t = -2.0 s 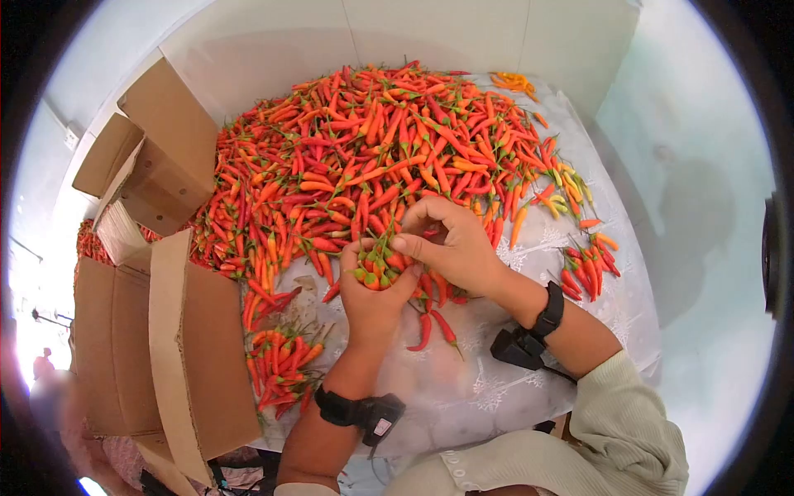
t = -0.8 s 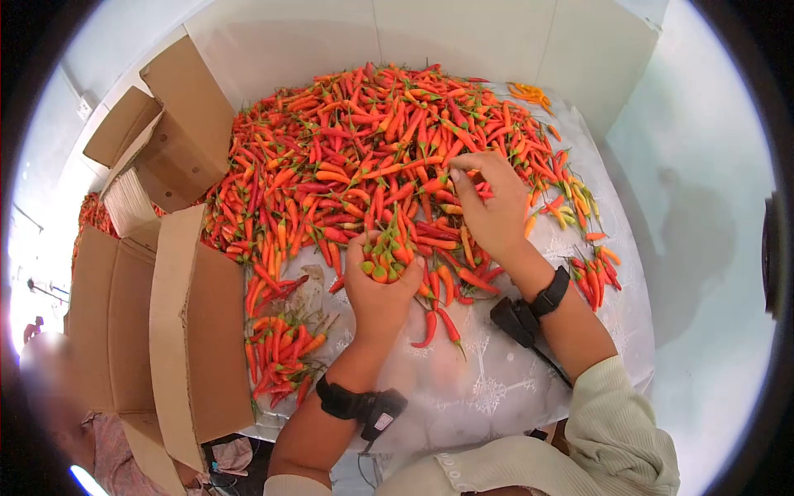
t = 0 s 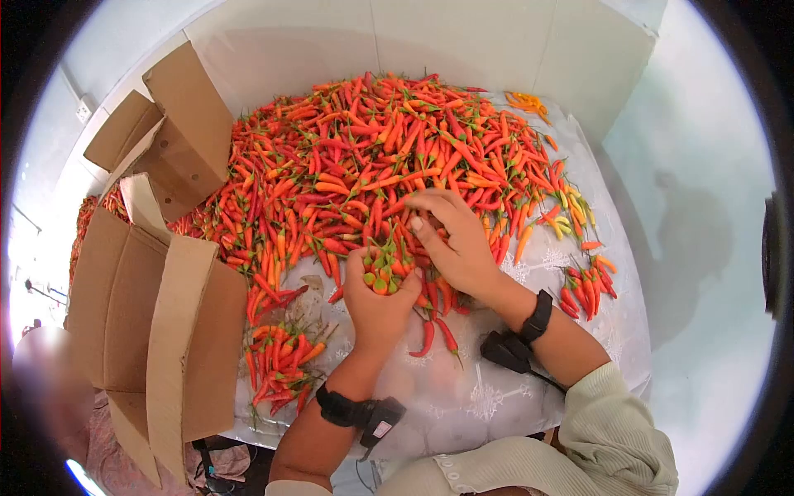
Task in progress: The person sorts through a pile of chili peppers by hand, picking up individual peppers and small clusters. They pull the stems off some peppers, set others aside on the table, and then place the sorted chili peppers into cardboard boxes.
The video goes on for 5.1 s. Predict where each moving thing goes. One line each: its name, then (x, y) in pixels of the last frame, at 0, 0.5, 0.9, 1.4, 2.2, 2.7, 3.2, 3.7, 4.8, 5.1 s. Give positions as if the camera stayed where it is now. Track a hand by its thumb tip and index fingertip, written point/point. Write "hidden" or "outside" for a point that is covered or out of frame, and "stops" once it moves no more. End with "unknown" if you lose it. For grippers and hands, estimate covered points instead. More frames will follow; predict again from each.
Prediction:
bunch of red and orange chilies with green stems: (386, 269) (391, 269) (390, 271) (384, 266) (401, 269) (268, 355) (263, 350) (297, 379) (319, 399) (319, 399)
left hand: (416, 271)/(383, 252) (417, 275)/(388, 250) (417, 274)/(389, 251) (411, 269)/(380, 250) (428, 280)/(392, 252) (279, 360)/(251, 330) (282, 351)/(251, 330) (321, 383)/(280, 346) (347, 410)/(302, 376) (324, 423)/(291, 390)
right hand: (418, 224)/(415, 203) (435, 203)/(430, 172) (444, 202)/(438, 181) (421, 240)/(422, 232) (422, 237)/(424, 209) (432, 320)/(421, 309) (435, 322)/(427, 307) (430, 332)/(423, 310) (433, 308)/(419, 292) (439, 302)/(426, 290)

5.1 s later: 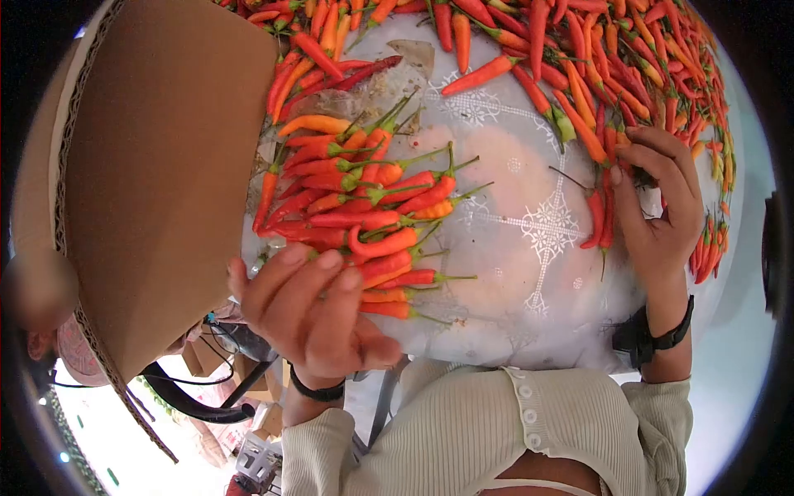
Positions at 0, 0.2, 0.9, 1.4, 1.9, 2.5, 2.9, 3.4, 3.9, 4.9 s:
left hand: (410, 354)/(348, 275) (325, 346)/(287, 276) (354, 259)/(336, 240) (362, 266)/(351, 263) (383, 257)/(371, 243) (362, 285)/(333, 272) (380, 278)/(364, 270) (385, 321)/(376, 316) (574, 332)/(610, 316) (580, 413)/(621, 405)
right hand: (624, 175)/(625, 151) (612, 190)/(616, 162) (612, 185)/(617, 162) (613, 187)/(618, 163) (616, 188)/(622, 167) (630, 199)/(639, 181) (636, 207)/(646, 190) (642, 235)/(663, 221) (698, 313)/(728, 307) (578, 360)/(584, 359)

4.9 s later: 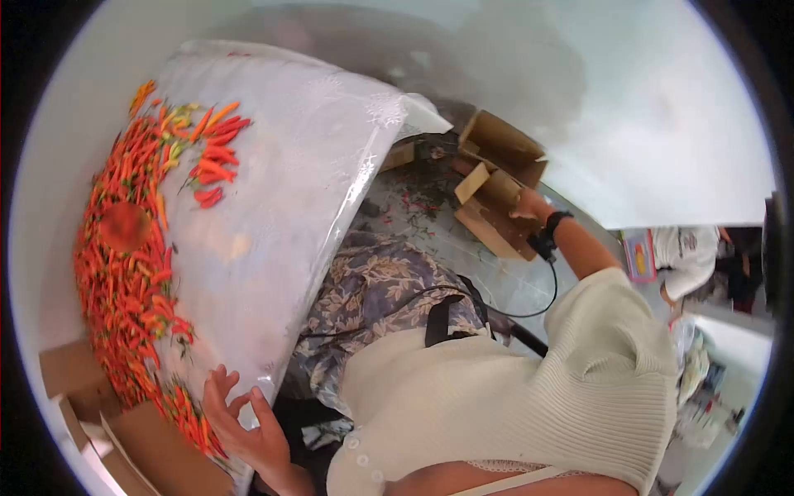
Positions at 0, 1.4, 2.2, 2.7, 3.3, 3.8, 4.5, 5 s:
bunch of red and orange chilies with green stems: (205, 436) (205, 436) (191, 414) (169, 409) hidden (155, 383) (175, 349) (175, 349)
handful of red and orange chilies: (182, 409) (182, 409) (182, 409) (182, 409) (182, 409) (182, 409) (182, 409) (181, 391)
open cardboard box with round holes: (496, 213) outside (81, 325) (71, 311) (115, 406) (118, 403) (166, 261) (176, 271)
left hand: (250, 390)/(208, 370) (223, 435)/(159, 422) (196, 426)/(166, 417) (177, 421)/(151, 409) unknown

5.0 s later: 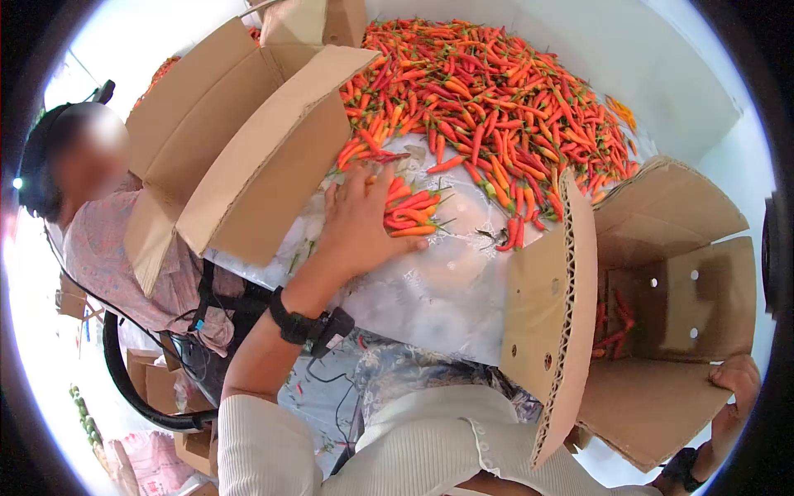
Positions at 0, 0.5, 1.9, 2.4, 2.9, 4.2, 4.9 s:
handful of red and orange chilies: (407, 208) (427, 215) (605, 341) (605, 341) (605, 341) (605, 341) hidden
open cardboard box with round holes: (633, 310) (630, 314) (649, 323) (629, 311) (622, 321) (627, 290) (420, 259)
few loose red and orange chilies: hidden hidden hidden (434, 218) (434, 218) (475, 204) hidden
left hand: (413, 243)/(386, 166) (431, 237)/(425, 200) (720, 316)/(727, 260) (412, 249)/(378, 232) (378, 215)/(370, 206) (473, 231)/(467, 207) unknown
right hand: (710, 401)/(723, 388) (707, 403)/(723, 382) (712, 391)/(721, 381) (707, 388)/(721, 379) (704, 387)/(714, 367) (711, 387)/(721, 378) (645, 349)/(667, 330)

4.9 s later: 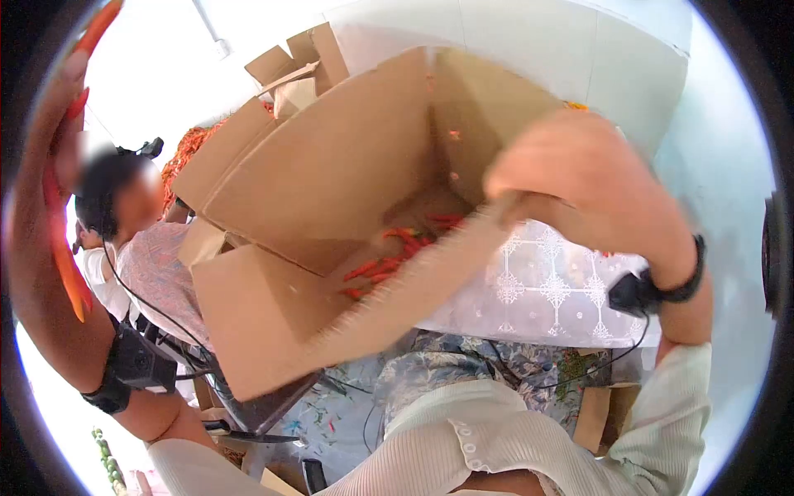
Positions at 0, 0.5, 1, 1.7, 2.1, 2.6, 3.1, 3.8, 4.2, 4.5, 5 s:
open cardboard box with round holes: (378, 223) (345, 215) stops
small open cardboard box: hidden hidden (619, 410) hidden hidden (633, 400) stops
stemless red chili: hidden hidden hidden hidden hidden (641, 190) (641, 190) (641, 190) (641, 190) (634, 188) (637, 150)
left hand: (103, 53)/(87, 52) (341, 180)/(347, 159) (537, 406)/(560, 368) (517, 265)/(509, 253) (515, 266)/(509, 256) (513, 268)/(508, 248) (513, 267)/(505, 251) (550, 245)/(542, 199) (600, 260)/(605, 208) (607, 248)/(606, 211) (601, 220)/(599, 196)
right hand: (515, 215)/(506, 186) (503, 208)/(500, 156) (656, 387)/(655, 387) (559, 368)/(551, 370) (570, 353)/(563, 356) (576, 354)/(569, 355) (581, 341)/(576, 343) (689, 260)/(692, 246) (655, 202)/(654, 194) (637, 195)/(637, 193) (640, 163)/(639, 158)

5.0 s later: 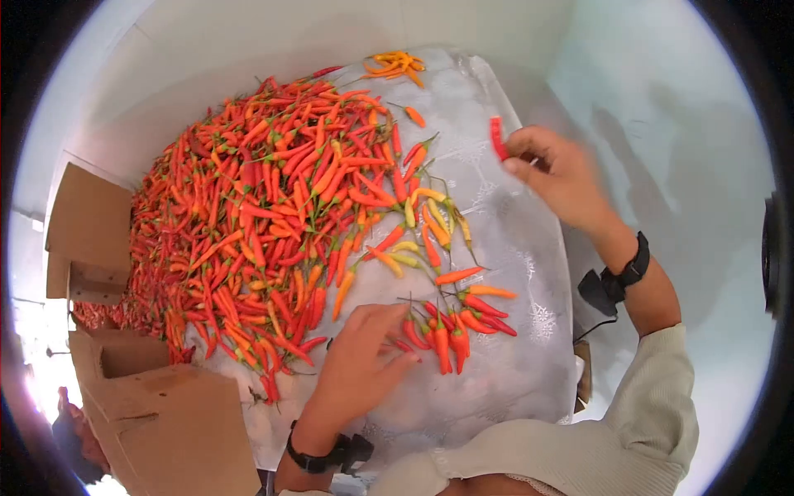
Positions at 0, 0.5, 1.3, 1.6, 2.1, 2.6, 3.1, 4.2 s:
stemless red chili: (498, 139) (425, 167) (620, 264) hidden hidden hidden hidden hidden
small cluster of red and orange chilies: (457, 326) (457, 326) (457, 326) (457, 326) (457, 326) (436, 335) (389, 214) (369, 262)
left hand: (412, 355)/(404, 310) (344, 354)/(338, 340) (355, 353)/(350, 344) (362, 357)/(355, 346) (323, 341)/(309, 327) (345, 372)/(335, 351) (226, 348)/(195, 333) (238, 324)/(205, 297)
right hand: (509, 167)/(507, 151) (440, 195)/(443, 181) (627, 267)/(619, 259) (594, 346)/(592, 344) (599, 304)/(602, 292) (431, 372)/(406, 318) (389, 212)/(361, 175) (278, 304)/(269, 253)

